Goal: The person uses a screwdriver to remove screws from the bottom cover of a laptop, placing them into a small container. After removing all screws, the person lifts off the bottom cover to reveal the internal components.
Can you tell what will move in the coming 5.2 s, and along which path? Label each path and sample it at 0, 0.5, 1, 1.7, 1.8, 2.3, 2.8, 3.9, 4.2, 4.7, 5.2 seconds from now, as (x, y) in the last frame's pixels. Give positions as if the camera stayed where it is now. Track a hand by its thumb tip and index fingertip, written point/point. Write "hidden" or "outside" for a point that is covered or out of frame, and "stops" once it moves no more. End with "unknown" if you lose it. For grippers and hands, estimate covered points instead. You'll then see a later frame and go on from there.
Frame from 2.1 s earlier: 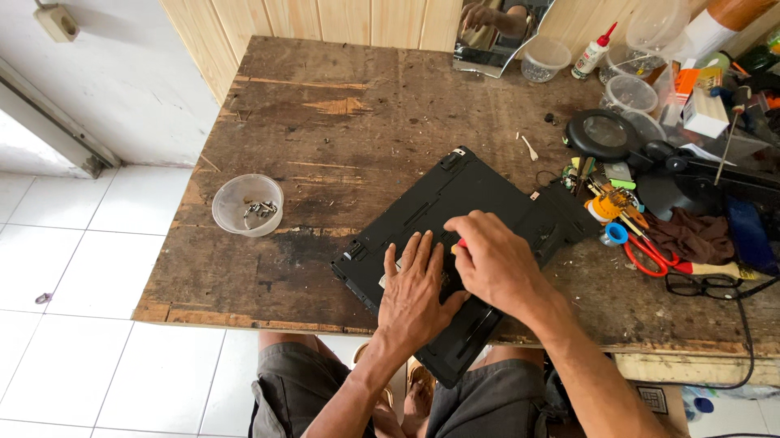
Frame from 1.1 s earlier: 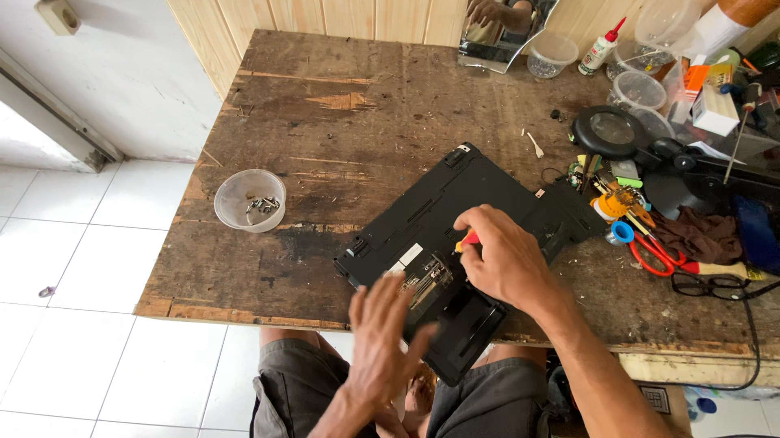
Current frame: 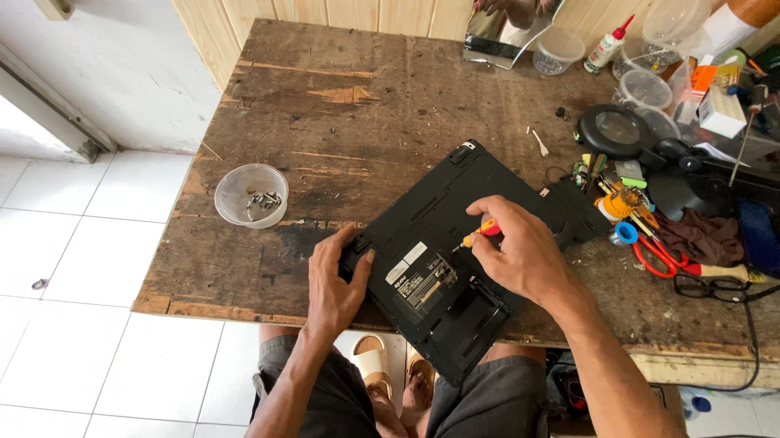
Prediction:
red and yellow screwdriver: (480, 232) (485, 232) (483, 237) (378, 224) (373, 224) (351, 219) stops
left hand: (367, 251)/(352, 224) (454, 261)/(442, 247) (293, 217)/(303, 218) (370, 256)/(352, 218) (369, 253)/(352, 221) (361, 243)/(358, 241) (359, 243)/(357, 238) (364, 241)/(357, 229) stops
right hand: (476, 236)/(473, 211) (481, 236)/(480, 211) (485, 234)/(488, 216) (371, 222)/(371, 215) (367, 220)/(364, 217) (336, 217)/(343, 215) (350, 224)/(359, 225) (339, 220)/(360, 223) (343, 228)/(351, 209) (339, 212)/(363, 226) (346, 225)/(347, 214)

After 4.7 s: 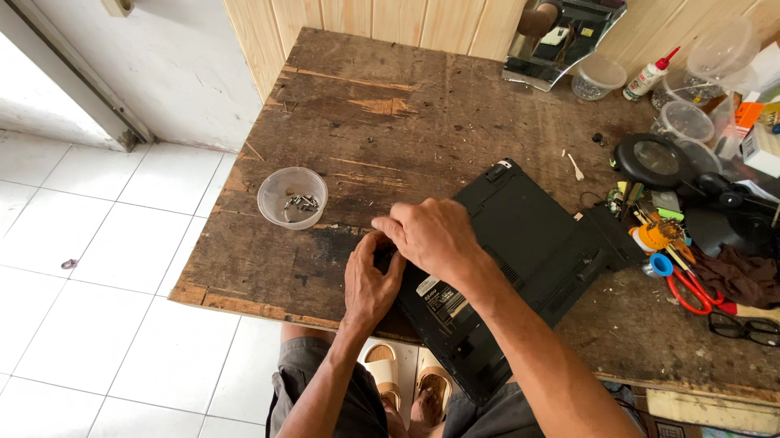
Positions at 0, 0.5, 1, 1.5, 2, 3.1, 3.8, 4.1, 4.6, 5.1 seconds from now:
red and yellow screwdriver: (399, 227) (396, 228) (396, 232) (399, 231) (403, 227) (459, 230) (577, 225) (574, 217) (591, 237) (590, 300)
left hand: (401, 251)/(393, 237) (397, 252)/(393, 232) (400, 253)/(395, 231) (398, 255)/(391, 238) (402, 249)/(391, 227) (372, 241)/(372, 240) (311, 207)/(305, 194) (399, 304)/(370, 274) (394, 283)/(373, 252) (400, 234)/(383, 201)
right hand: (381, 221)/(401, 236) (386, 234)/(386, 223) (392, 232)/(390, 220) (382, 232)/(388, 209) (403, 232)/(397, 215) (464, 222)/(465, 212) (578, 229)/(578, 221) (575, 218)/(573, 216) (597, 239)/(593, 235) (600, 307)/(595, 302)

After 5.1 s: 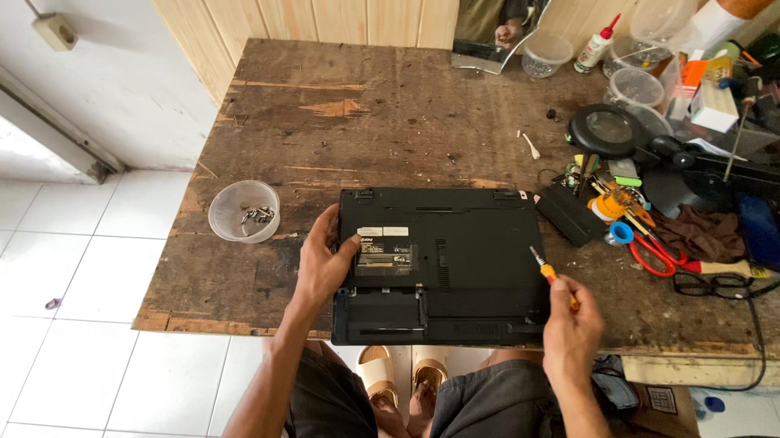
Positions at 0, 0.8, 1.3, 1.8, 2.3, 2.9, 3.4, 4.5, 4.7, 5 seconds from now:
red and yellow screwdriver: (552, 277) (559, 279) (553, 266) (369, 278) (328, 284) (330, 278) (332, 281) (324, 329) (332, 329) (392, 303)
left hand: (356, 236)/(337, 205) (360, 312)/(334, 271) (358, 322)/(336, 285) (332, 301)/(337, 282) (335, 302)/(341, 299) (336, 298)/(341, 292) (341, 345)/(329, 321) (335, 353)/(332, 336) (333, 352)/(333, 334) (351, 334)/(340, 310)
right hand: (561, 283)/(557, 278) (568, 286)/(563, 280) (560, 276)/(564, 263) (352, 282)/(365, 279) (299, 283)/(336, 286) (325, 282)/(326, 283) (334, 280)/(323, 273) (307, 336)/(326, 334) (324, 328)/(333, 332) (392, 308)/(398, 304)

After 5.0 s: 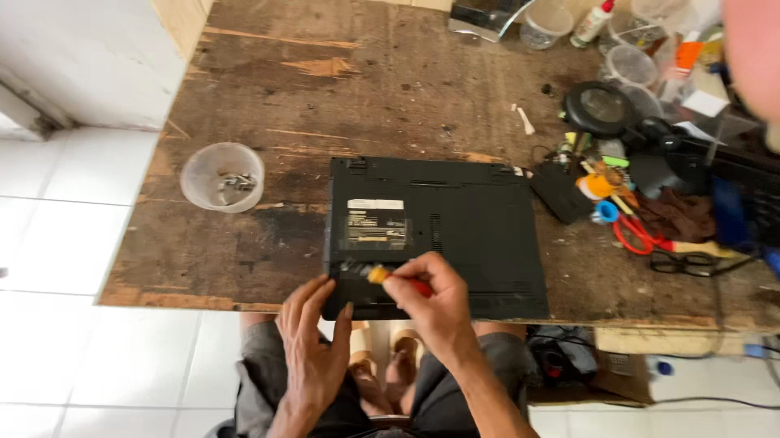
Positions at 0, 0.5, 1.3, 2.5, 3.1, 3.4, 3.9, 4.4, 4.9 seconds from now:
black laptop: (434, 237) (421, 235) (429, 236) (412, 259) stops
red and yellow screwdriver: (390, 277) (530, 238) (529, 235) (456, 213) (421, 190) (426, 183) (420, 179) (425, 183) (426, 187)
left hand: (345, 309)/(333, 284) (401, 265)/(371, 213) (402, 262)/(357, 210) (415, 222)/(411, 179) (414, 212)/(419, 201) (412, 207)/(411, 209) (416, 208)/(412, 210) (414, 210)/(411, 206) (418, 211)/(419, 199)
right hand: (390, 283)/(396, 279) (523, 242)/(534, 226) (522, 238)/(529, 223) (448, 213)/(451, 205) (420, 187)/(421, 191) (406, 183)/(424, 187) (415, 182)/(419, 176) (420, 185)/(419, 173) (421, 178)/(427, 191)

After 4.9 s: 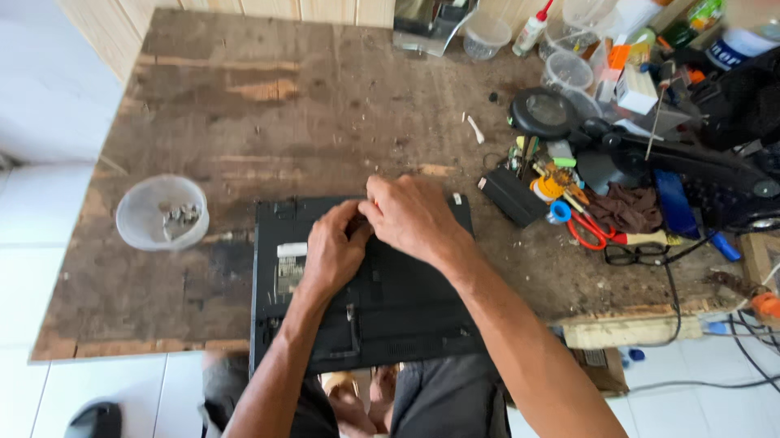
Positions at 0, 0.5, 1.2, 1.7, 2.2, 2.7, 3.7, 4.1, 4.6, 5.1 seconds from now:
left hand: (373, 229)/(373, 216) (369, 223)/(373, 221) (371, 228)/(371, 227) (372, 230)/(371, 225) (374, 228)/(375, 216) (369, 223)/(377, 211) (380, 220)/(372, 213) (377, 239)/(374, 204) (380, 246)/(368, 232) (379, 240)/(368, 230)
right hand: (369, 196)/(376, 210) (368, 205)/(373, 208) (369, 208)/(370, 210) (362, 198)/(382, 210) (376, 219)/(371, 200) (362, 221)/(363, 192) (360, 197)/(384, 196) (368, 211)/(383, 208) (370, 201)/(377, 201) (378, 217)/(376, 198)

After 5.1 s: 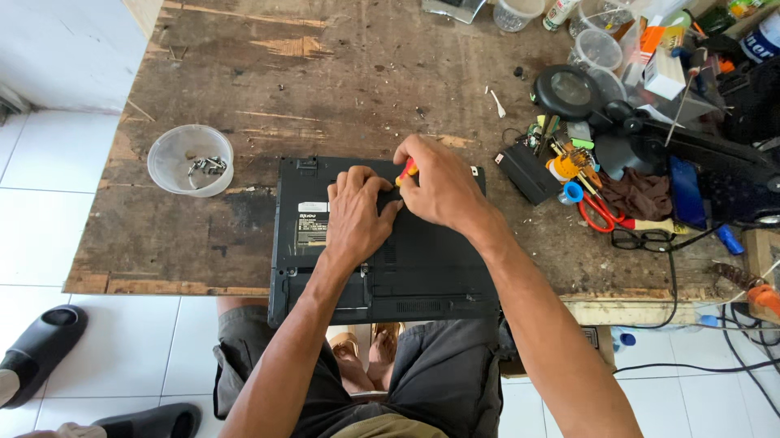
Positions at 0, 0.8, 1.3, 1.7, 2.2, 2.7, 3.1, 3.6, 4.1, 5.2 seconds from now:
red and yellow screwdriver: (406, 173) (413, 174) (435, 184) (437, 194) (487, 195) (445, 181) (425, 165) (467, 168) (512, 183) (502, 166)
left hand: (397, 205)/(387, 195) (397, 203)/(387, 195) (394, 199)/(392, 197) (401, 205)/(400, 205) (211, 161)/(213, 159) (372, 193)/(374, 169) (409, 202)/(412, 166) (421, 206)/(422, 184) (423, 205)/(423, 194) (479, 191)/(477, 192)
right hand: (399, 181)/(399, 162) (408, 181)/(409, 162) (436, 183)/(438, 168) (437, 191)/(439, 178) (493, 191)/(495, 185) (436, 178)/(444, 175) (415, 162)/(421, 153) (469, 160)/(470, 150) (503, 178)/(509, 175) (483, 160)/(490, 162)

